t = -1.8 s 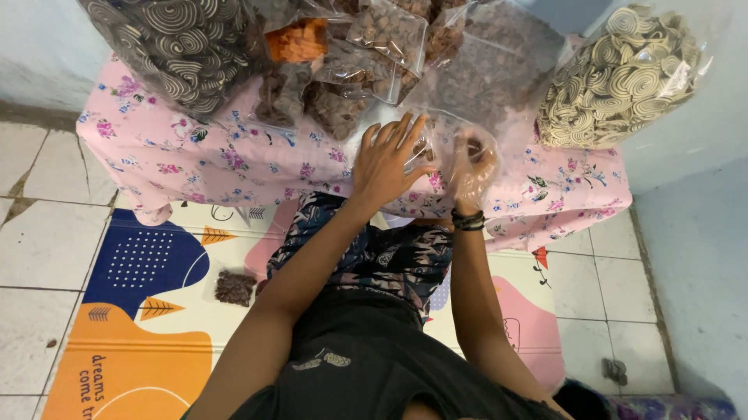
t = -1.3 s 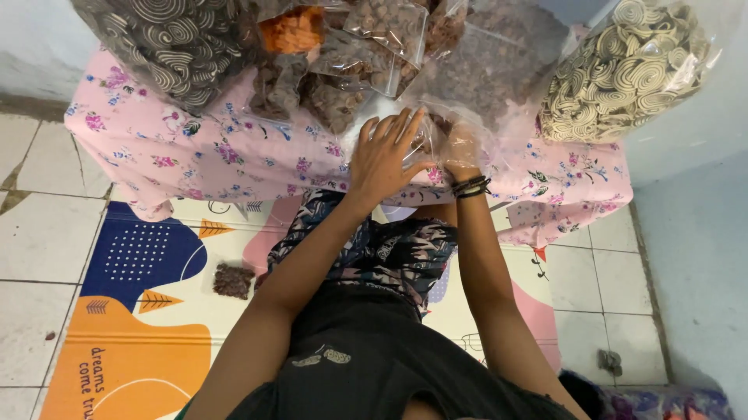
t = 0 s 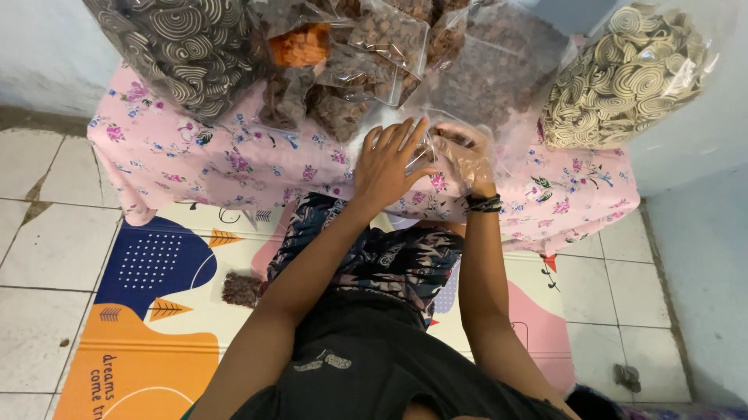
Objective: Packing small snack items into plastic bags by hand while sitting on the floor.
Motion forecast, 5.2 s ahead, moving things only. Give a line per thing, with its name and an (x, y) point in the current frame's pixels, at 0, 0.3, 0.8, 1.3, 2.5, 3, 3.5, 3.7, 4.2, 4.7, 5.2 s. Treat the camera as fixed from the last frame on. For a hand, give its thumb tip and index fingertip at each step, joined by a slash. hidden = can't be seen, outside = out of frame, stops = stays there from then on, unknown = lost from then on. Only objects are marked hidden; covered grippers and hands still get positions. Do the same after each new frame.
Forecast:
small clear plastic snack bag: (421, 149) (421, 149) (420, 150) (422, 151) (425, 154) (425, 153) (425, 153) (425, 151) (424, 152) (425, 154) (421, 182)
left hand: (437, 169)/(424, 120) (436, 169)/(427, 119) (438, 170)/(428, 119) (438, 170)/(429, 118) (441, 172)/(432, 121) (441, 173)/(432, 121) (441, 172)/(432, 122) (440, 171)/(432, 121) (439, 174)/(433, 124) (441, 177)/(437, 124) (441, 205)/(432, 142)
right hand: (421, 142)/(431, 123) (427, 145)/(436, 128) (432, 144)/(435, 136) (453, 134)/(447, 127) (474, 130)/(463, 127) (463, 132)/(456, 118) (440, 124)/(435, 116) (437, 131)/(434, 120) (433, 145)/(430, 138) (430, 145)/(426, 136) (431, 169)/(420, 163)

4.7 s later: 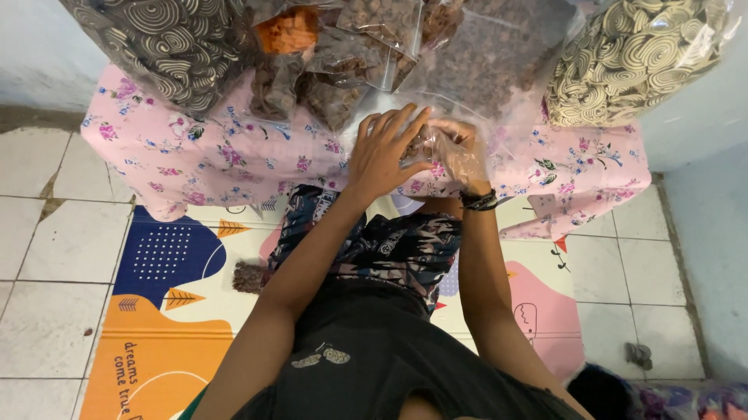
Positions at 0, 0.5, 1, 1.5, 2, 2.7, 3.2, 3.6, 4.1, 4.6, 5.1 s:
small clear plastic snack bag: (417, 142) (413, 173) (413, 194) (411, 194) (415, 197) (398, 169) (400, 167) (400, 160) (400, 160) (409, 151) (416, 144)
left hand: (435, 166)/(429, 111) (435, 195)/(422, 130) (442, 201)/(437, 157) (434, 198)/(431, 171) (431, 193)/(449, 164) (411, 178)/(413, 129) (414, 182)/(412, 129) (404, 175)/(405, 122) (406, 175)/(408, 126) (425, 172)/(419, 112) (440, 164)/(414, 108)
right hand: (422, 133)/(418, 123) (422, 158)/(411, 153) (400, 172)/(409, 205) (414, 186)/(433, 204) (417, 204)/(426, 206) (512, 160)/(434, 148) (575, 159)/(500, 95) (438, 158)/(437, 138) (439, 121)/(447, 113) (433, 120)/(461, 107) (423, 120)/(434, 106)

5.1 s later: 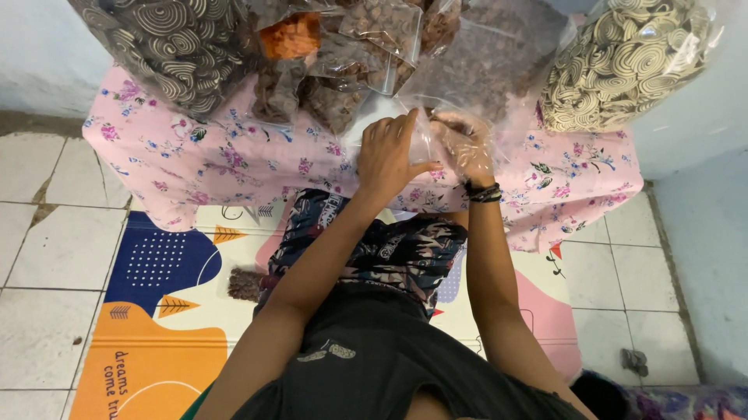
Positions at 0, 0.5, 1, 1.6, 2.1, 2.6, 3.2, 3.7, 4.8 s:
small clear plastic snack bag: (416, 146) (418, 145) (416, 145) (416, 145) (417, 146) (416, 146) (423, 165) (417, 180) (398, 157)
left hand: (439, 165)/(414, 111) (440, 165)/(414, 111) (438, 166)/(412, 110) (437, 167)/(412, 111) (438, 167)/(413, 111) (437, 168)/(413, 111) (442, 184)/(431, 130) (449, 219)/(450, 145) (420, 176)/(414, 142)
right hand: (423, 122)/(433, 109) (428, 125)/(429, 115) (426, 128)/(434, 113) (428, 135)/(437, 125) (422, 135)/(432, 120) (444, 151)/(431, 122) (416, 129)/(421, 164) (416, 148)/(419, 172) (429, 164)/(420, 146)

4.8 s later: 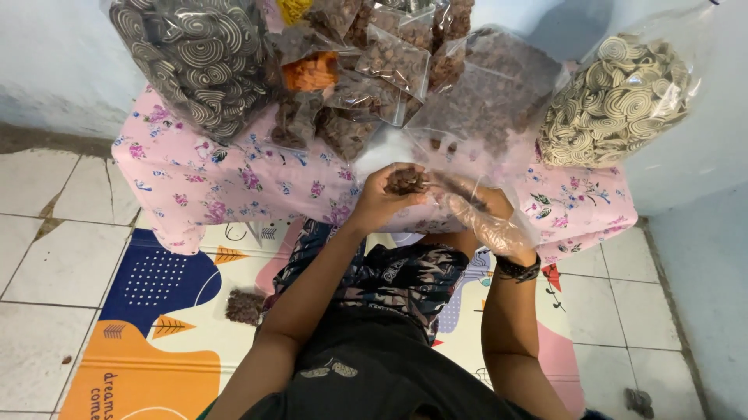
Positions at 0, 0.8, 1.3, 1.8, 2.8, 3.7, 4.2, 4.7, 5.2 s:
small clear plastic snack bag: (406, 182) (404, 174) (411, 166) (418, 177) (418, 161) stops
left hand: (426, 199)/(421, 169) (422, 190)/(409, 141) (431, 189)/(392, 122) (427, 193)/(443, 154) (424, 180)/(424, 138) stops
right hand: (437, 187)/(428, 172) (476, 186)/(484, 179) (455, 193)/(468, 177) (453, 176)/(455, 178) (430, 146)/(443, 138) (441, 136)/(444, 130) (435, 155)/(440, 140) (435, 155)/(439, 145) (432, 156)/(440, 152)

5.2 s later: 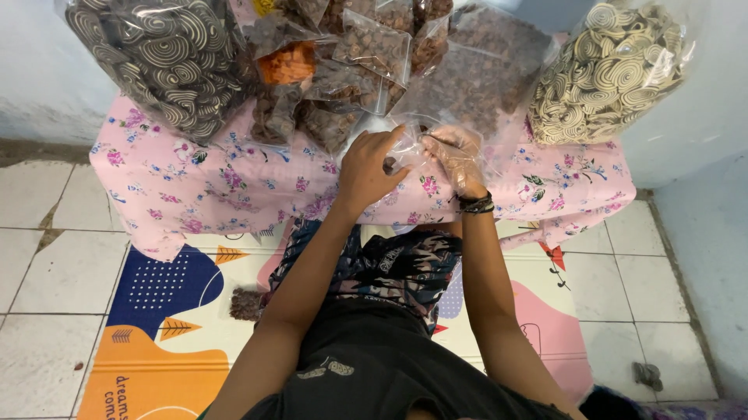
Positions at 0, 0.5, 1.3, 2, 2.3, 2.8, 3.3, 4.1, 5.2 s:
right hand: (418, 144)/(427, 140) (419, 144)/(425, 131) (465, 142)/(450, 129) (403, 123)/(416, 122) (415, 138)/(427, 136) (411, 135)/(420, 125) (424, 135)/(424, 120) (432, 133)/(431, 117) (408, 151)/(413, 129)

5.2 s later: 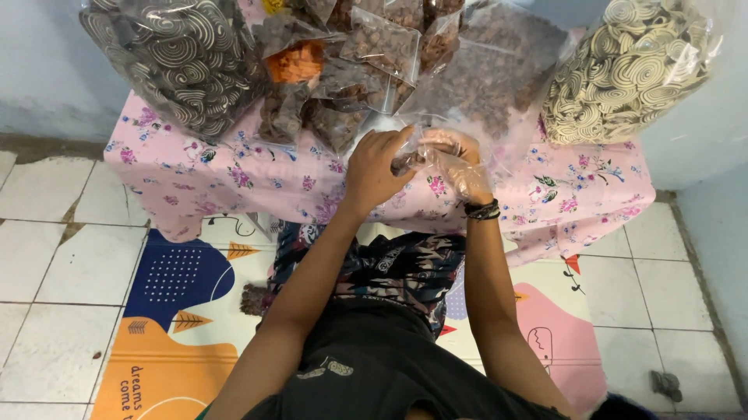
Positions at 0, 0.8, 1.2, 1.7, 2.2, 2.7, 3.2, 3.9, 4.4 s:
right hand: (415, 150)/(421, 128) (432, 147)/(445, 141) (433, 140)/(437, 130) (424, 135)/(435, 126) (428, 121)/(433, 114) (420, 130)/(428, 121) (429, 121)/(435, 115) (431, 140)/(424, 121) (433, 133)/(433, 126)

